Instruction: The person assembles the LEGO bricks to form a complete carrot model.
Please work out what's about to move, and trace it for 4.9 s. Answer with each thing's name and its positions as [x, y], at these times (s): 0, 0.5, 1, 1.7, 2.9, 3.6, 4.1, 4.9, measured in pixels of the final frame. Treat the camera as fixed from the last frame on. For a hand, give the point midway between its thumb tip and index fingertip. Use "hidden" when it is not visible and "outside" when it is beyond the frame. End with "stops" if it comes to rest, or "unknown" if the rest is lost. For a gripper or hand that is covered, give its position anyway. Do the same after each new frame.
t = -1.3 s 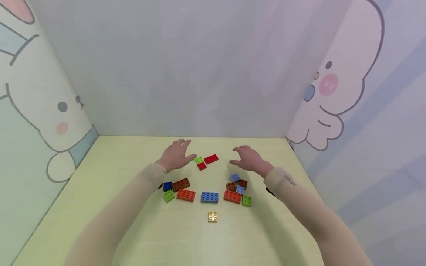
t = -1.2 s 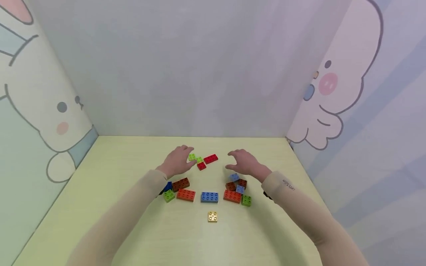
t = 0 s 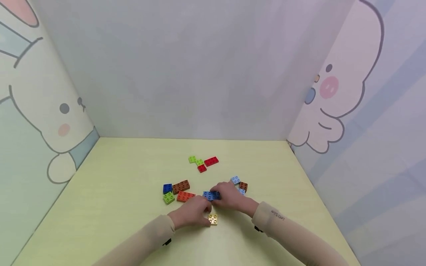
small yellow square brick: [212, 219] [208, 210] [207, 203] hidden hidden hidden hidden hidden
long blue brick: hidden [217, 192] [215, 196] [211, 196] stops

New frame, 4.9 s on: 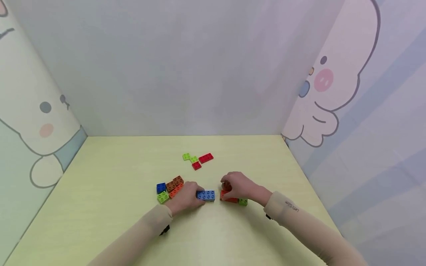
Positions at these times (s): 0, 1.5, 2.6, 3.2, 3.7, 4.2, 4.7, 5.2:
long orange brick: [229, 197] [225, 187] [215, 187] stops
left hand: [205, 199] [205, 196] [205, 196] [205, 196] [206, 196] [205, 196] [205, 196] [193, 191]
right hand: [221, 194] [220, 192] [209, 192] [208, 192] [209, 192] [208, 192] [213, 192] [213, 192]

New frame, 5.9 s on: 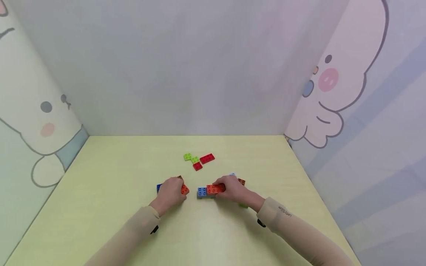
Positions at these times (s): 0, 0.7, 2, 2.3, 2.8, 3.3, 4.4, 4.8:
long orange brick: [184, 190] [192, 187] [201, 189] stops
left hand: [183, 195] [195, 192] [203, 193] stops
right hand: [214, 193] [213, 193] [213, 194] [213, 194] [213, 194] [213, 193] [241, 182] [240, 184]

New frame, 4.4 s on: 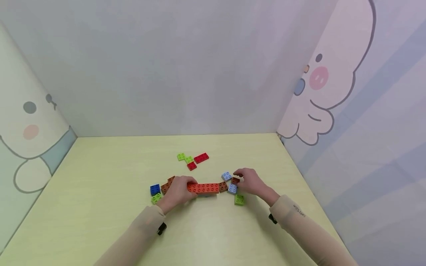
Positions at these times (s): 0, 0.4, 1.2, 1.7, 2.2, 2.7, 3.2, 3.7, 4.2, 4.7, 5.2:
brown square brick: [236, 180] [236, 179] [227, 178] [221, 182] [216, 185] stops
left hand: [197, 193] [197, 193] [197, 192] [197, 192] [197, 193] [197, 192] [198, 192] [198, 192] [198, 192] [194, 191] [174, 181]
right hand: [236, 181] [235, 183] [226, 180] [219, 185] [213, 188] stops

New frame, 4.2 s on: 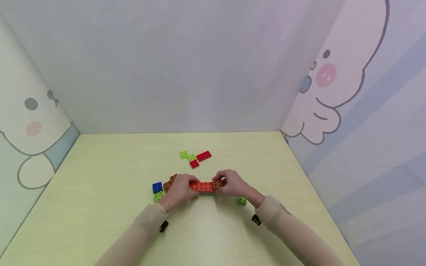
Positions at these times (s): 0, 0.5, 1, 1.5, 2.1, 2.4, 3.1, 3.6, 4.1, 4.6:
brown square brick: [173, 178] [173, 178] [173, 178] [176, 178] [180, 180] [187, 183] stops
left hand: [200, 191] [196, 190] [176, 180] [176, 184] [182, 184] [190, 188] [192, 189] stops

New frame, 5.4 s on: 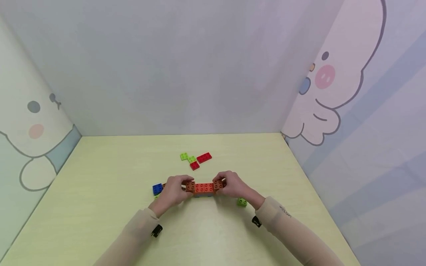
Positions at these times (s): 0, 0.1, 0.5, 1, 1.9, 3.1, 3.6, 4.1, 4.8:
brown square brick: [164, 185] [164, 185] [164, 185] [169, 185] [188, 174] [199, 185] stops
left hand: [193, 190] [191, 189] [174, 185] [169, 189] [191, 177] [202, 189] stops
right hand: [214, 190] [214, 190] [214, 190] [214, 190] [214, 190] [214, 189] [214, 190] [216, 190] [225, 185]

